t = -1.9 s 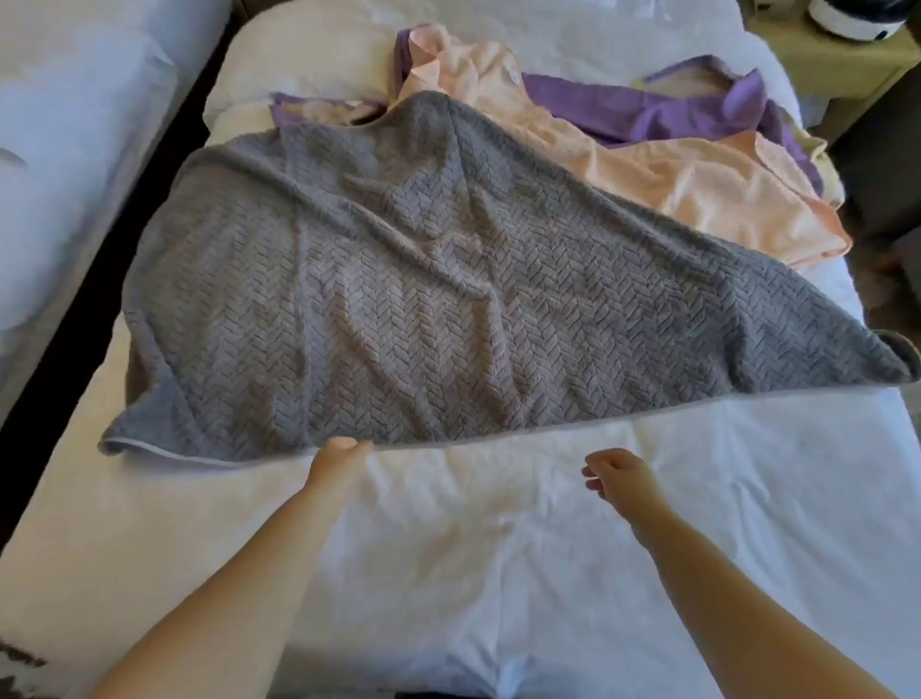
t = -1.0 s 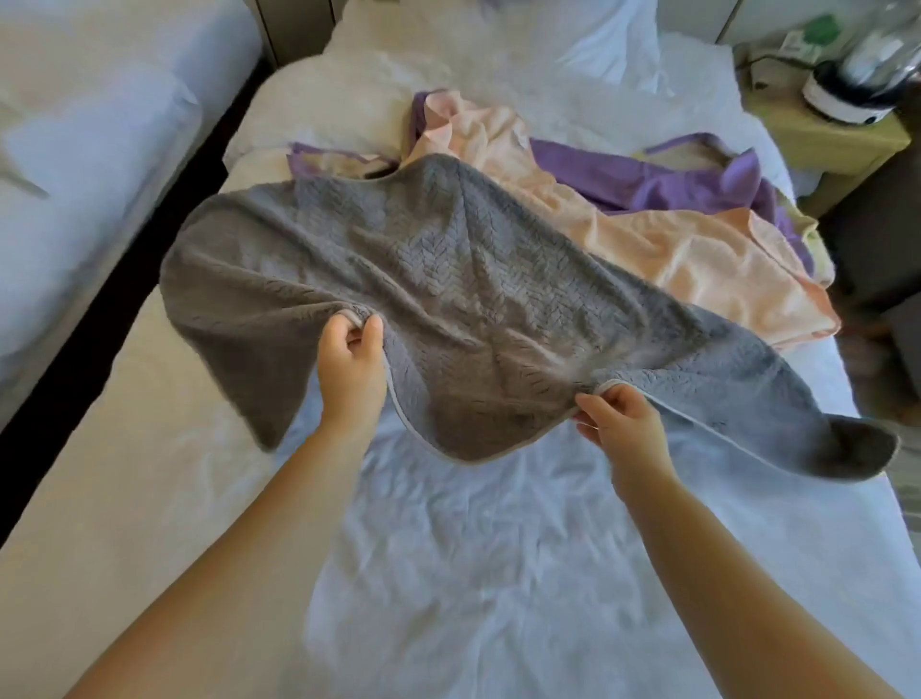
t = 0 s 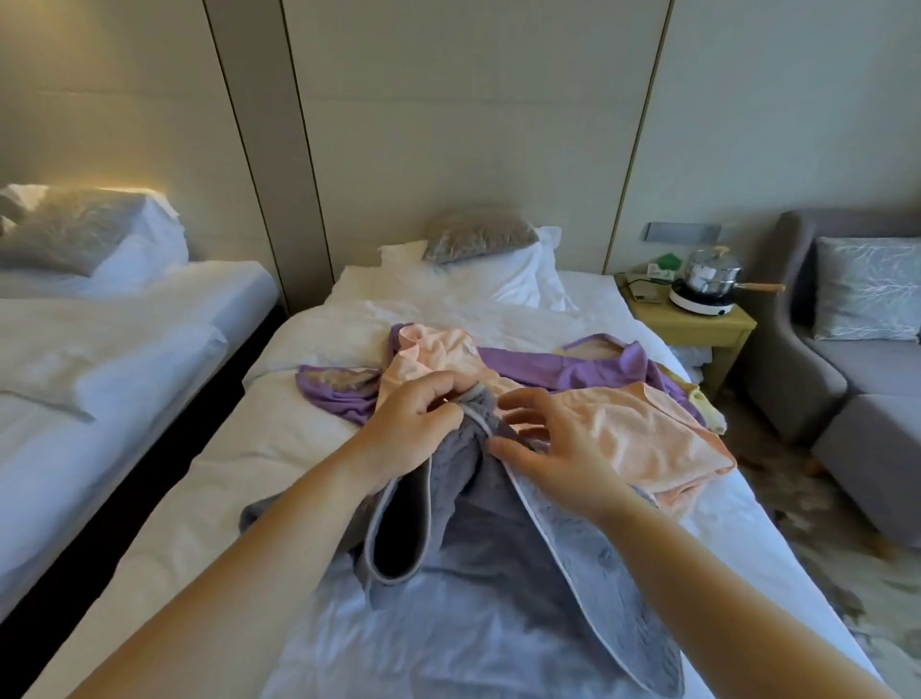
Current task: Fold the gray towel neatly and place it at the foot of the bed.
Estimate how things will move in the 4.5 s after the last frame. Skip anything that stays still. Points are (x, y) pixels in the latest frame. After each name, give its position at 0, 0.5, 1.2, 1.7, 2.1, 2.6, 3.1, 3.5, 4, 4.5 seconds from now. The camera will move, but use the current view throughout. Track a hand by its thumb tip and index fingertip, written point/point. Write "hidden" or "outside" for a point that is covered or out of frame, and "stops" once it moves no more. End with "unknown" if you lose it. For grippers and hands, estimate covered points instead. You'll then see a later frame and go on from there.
gray herringbone towel: (475, 504) (440, 505) (475, 460) (472, 494) (463, 481) (475, 489) (512, 491) (485, 482) (534, 518) (494, 452)
left hand: (456, 411)/(493, 394) (421, 317)/(447, 313) (428, 230)/(452, 235) (503, 245)/(496, 241) (444, 244)/(446, 240) (476, 371)/(472, 312) (523, 338)/(504, 352) (442, 364)/(456, 352) (578, 395)/(562, 353) (462, 262)/(476, 277)
right hand: (488, 436)/(496, 400) (485, 393)/(494, 382) (542, 340)/(541, 322) (454, 376)/(507, 381) (521, 424)/(537, 432) (554, 342)/(524, 348) (594, 433)/(593, 432) (613, 353)/(581, 359) (576, 367)/(540, 376) (618, 379)/(605, 373)

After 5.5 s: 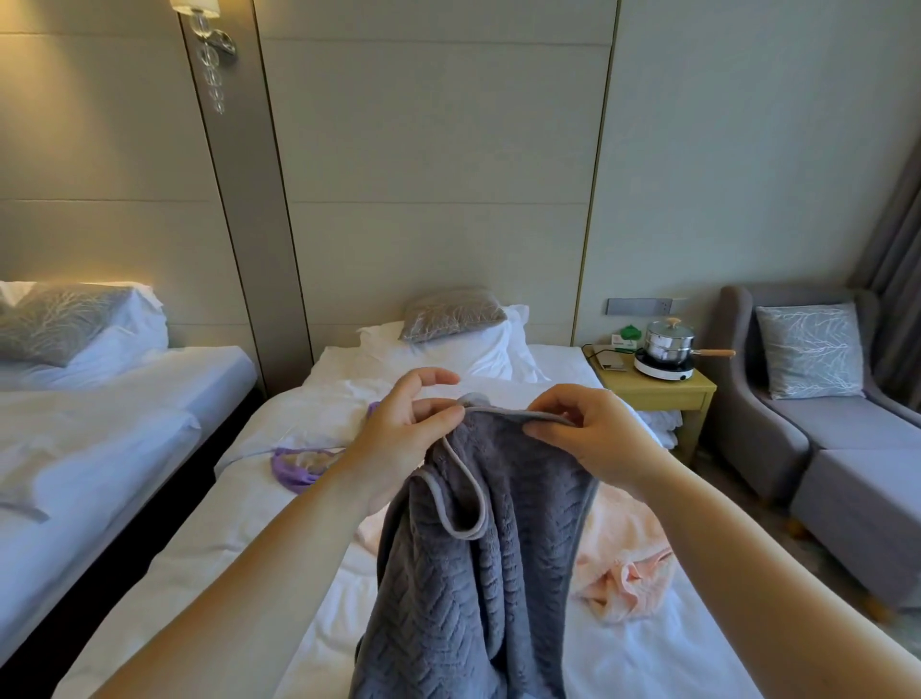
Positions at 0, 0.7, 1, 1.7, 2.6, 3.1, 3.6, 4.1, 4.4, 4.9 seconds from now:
gray herringbone towel: (475, 555) (461, 563) (488, 547) (466, 514) (464, 551) (447, 549) (435, 557) (440, 564) (439, 562) (434, 547)
left hand: (460, 409)/(465, 389) (485, 411)/(494, 409) (501, 461)/(486, 449) (386, 399)/(390, 401) (470, 385)/(470, 385) (447, 370)/(455, 355) (408, 346)/(430, 368) (496, 423)/(485, 417) (493, 414)/(486, 404) (450, 358)/(451, 367)
right hand: (523, 423)/(522, 418) (509, 432)/(496, 428) (515, 355)/(515, 359) (559, 321)/(559, 317) (499, 398)/(490, 401) (485, 432)/(480, 422) (466, 447)/(467, 442) (488, 424)/(492, 418) (487, 424)/(488, 430) (476, 430)/(484, 419)

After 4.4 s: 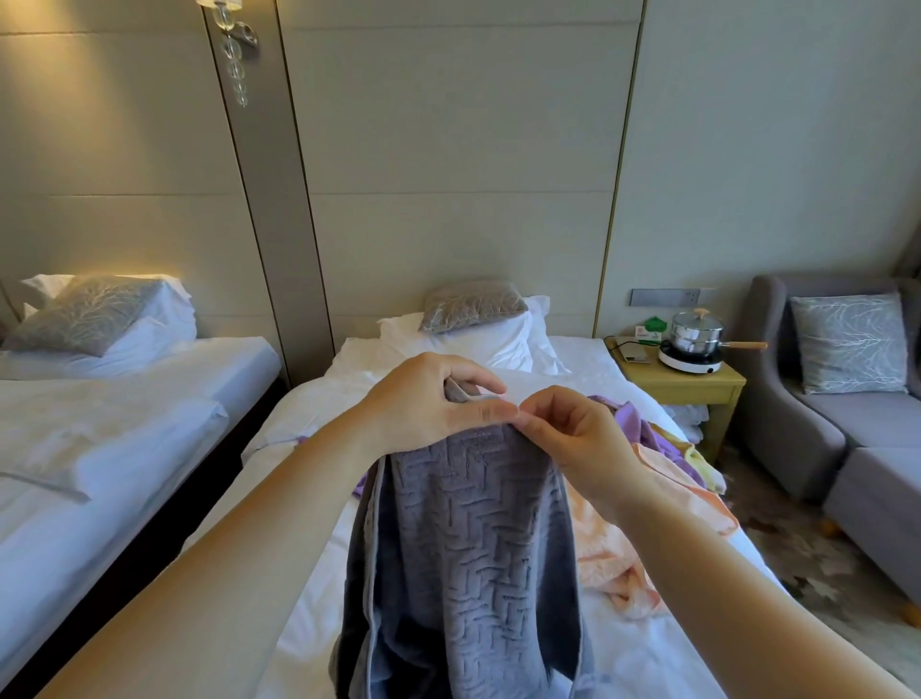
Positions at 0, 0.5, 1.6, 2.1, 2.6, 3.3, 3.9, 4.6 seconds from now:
gray herringbone towel: (463, 555) (458, 539) (469, 551) (464, 528) (459, 530) (481, 572) (462, 539) (477, 512)
left hand: (519, 406)/(512, 396) (474, 349)/(476, 358) (501, 413)/(483, 392) (455, 336)/(456, 342) (417, 321)/(420, 326) (540, 479)/(524, 455) (489, 372)/(474, 368) (440, 385)/(424, 350)
right hand: (512, 416)/(514, 422) (502, 422)/(510, 411) (515, 411)/(514, 401) (530, 427)/(528, 428) (529, 445)/(525, 447) (526, 435)/(512, 422) (523, 451)/(511, 439) (528, 384)/(533, 378)

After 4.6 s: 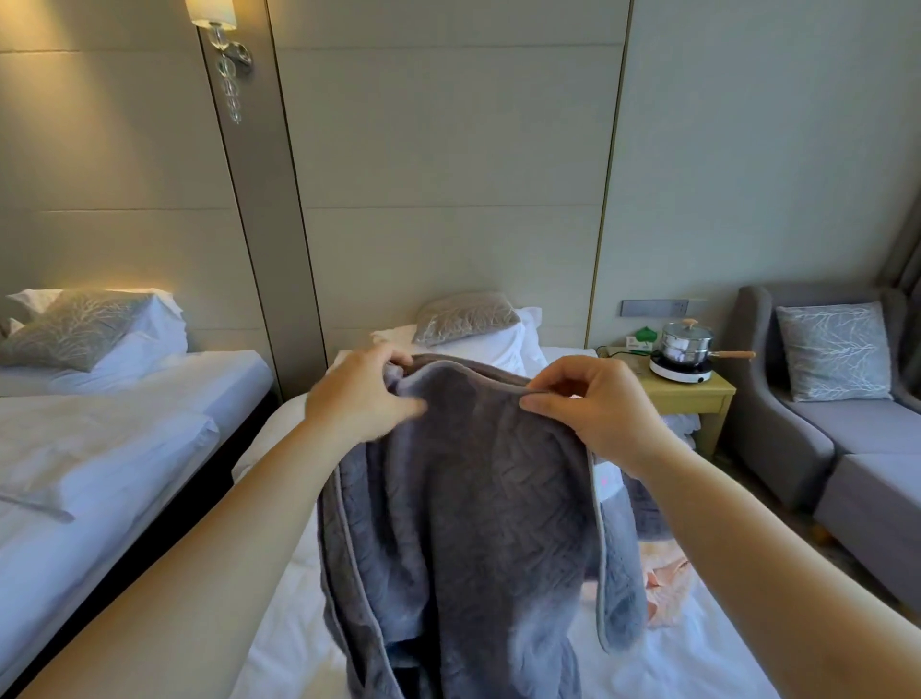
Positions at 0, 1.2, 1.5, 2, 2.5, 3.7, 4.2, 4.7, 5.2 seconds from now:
gray herringbone towel: (472, 526) (454, 533) (484, 519) (493, 578) (498, 555) (491, 615) (490, 521) (500, 595) (508, 593)
left hand: (434, 399)/(417, 365) (445, 360)/(445, 362) (408, 356)/(396, 369) (511, 439)/(522, 402) (481, 387)/(492, 379) (480, 419)/(482, 411) (371, 330)/(367, 332) (418, 463)/(401, 477) (481, 467)/(482, 424)
right hand: (521, 398)/(526, 392) (528, 465)/(535, 486) (565, 386)/(566, 379) (510, 427)/(510, 397) (551, 395)/(556, 405) (499, 482)/(504, 469) (518, 354)/(516, 364) (500, 429)/(497, 426) (516, 420)/(518, 424)

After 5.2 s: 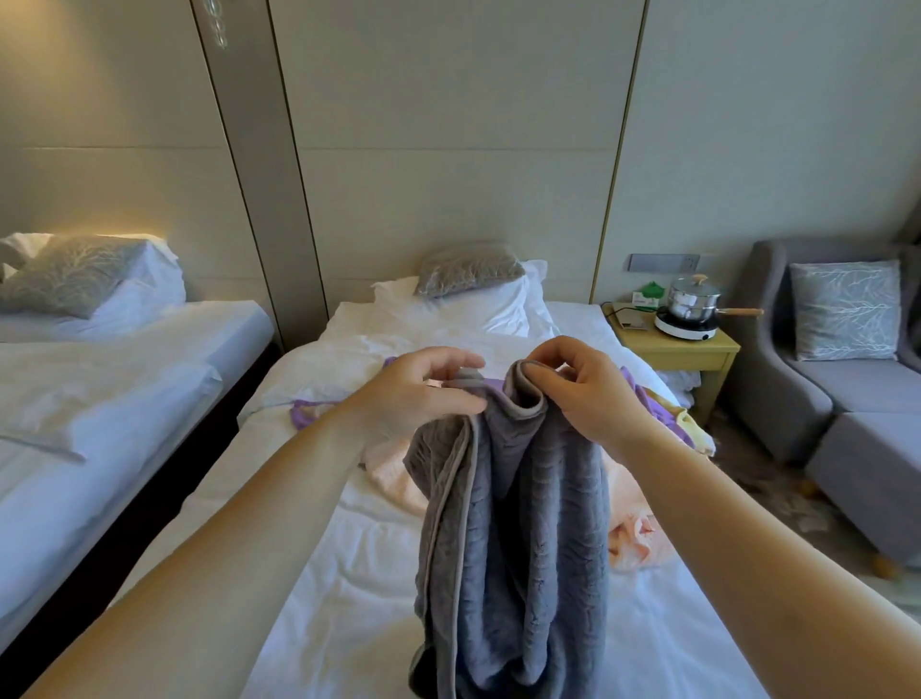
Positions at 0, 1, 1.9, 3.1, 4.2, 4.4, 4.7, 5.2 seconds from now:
gray herringbone towel: (511, 533) (493, 520) (488, 504) (467, 495) (465, 479) (455, 467) (452, 457) (447, 448)
left hand: (486, 411)/(488, 369) (461, 357)/(499, 333) (481, 337)/(492, 328) (464, 285)/(489, 289) (451, 286)/(493, 300) (419, 264)/(462, 278) (389, 253)/(433, 264) (394, 254)/(438, 258)
right hand: (524, 366)/(525, 370) (487, 364)/(491, 354) (504, 375)/(516, 372) (481, 422)/(498, 416) (469, 398)/(497, 378) (484, 410)/(500, 368) (508, 419)/(528, 414) (502, 413)/(499, 364)

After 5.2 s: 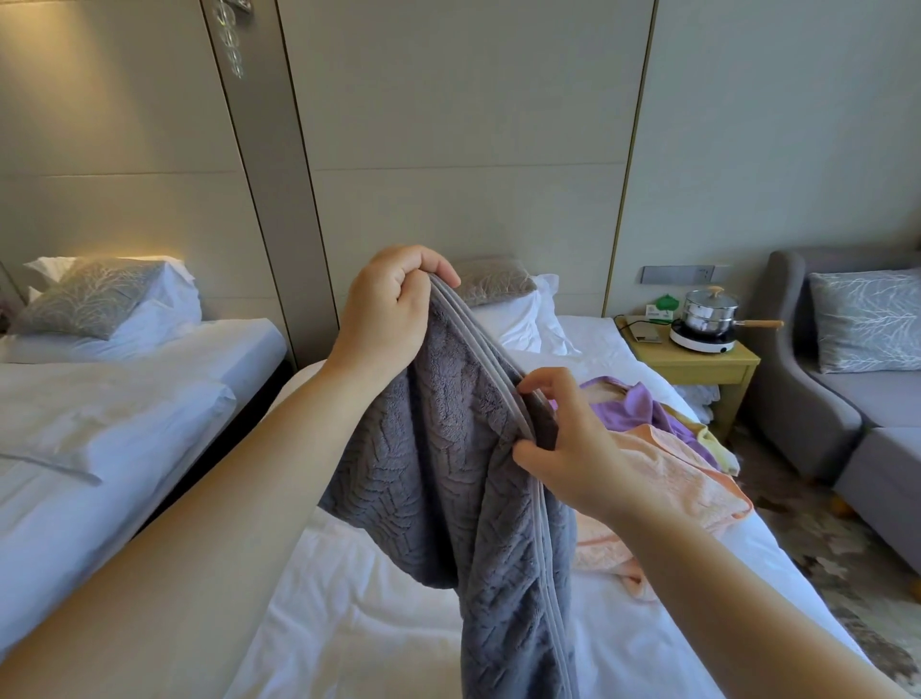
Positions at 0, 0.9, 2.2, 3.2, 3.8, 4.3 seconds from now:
gray herringbone towel: (463, 483) (444, 490) (442, 494) (432, 486) (479, 571) (452, 552)
left hand: (407, 281)/(452, 285) (406, 273)/(453, 282) (404, 280)/(453, 283) (377, 286)/(423, 292) (487, 401)/(509, 422) (496, 348)/(451, 376)
right hand: (520, 444)/(516, 392) (492, 415)/(495, 419) (474, 435)/(489, 414) (490, 437)/(506, 444) (486, 426)/(504, 419) (505, 499)/(509, 485)

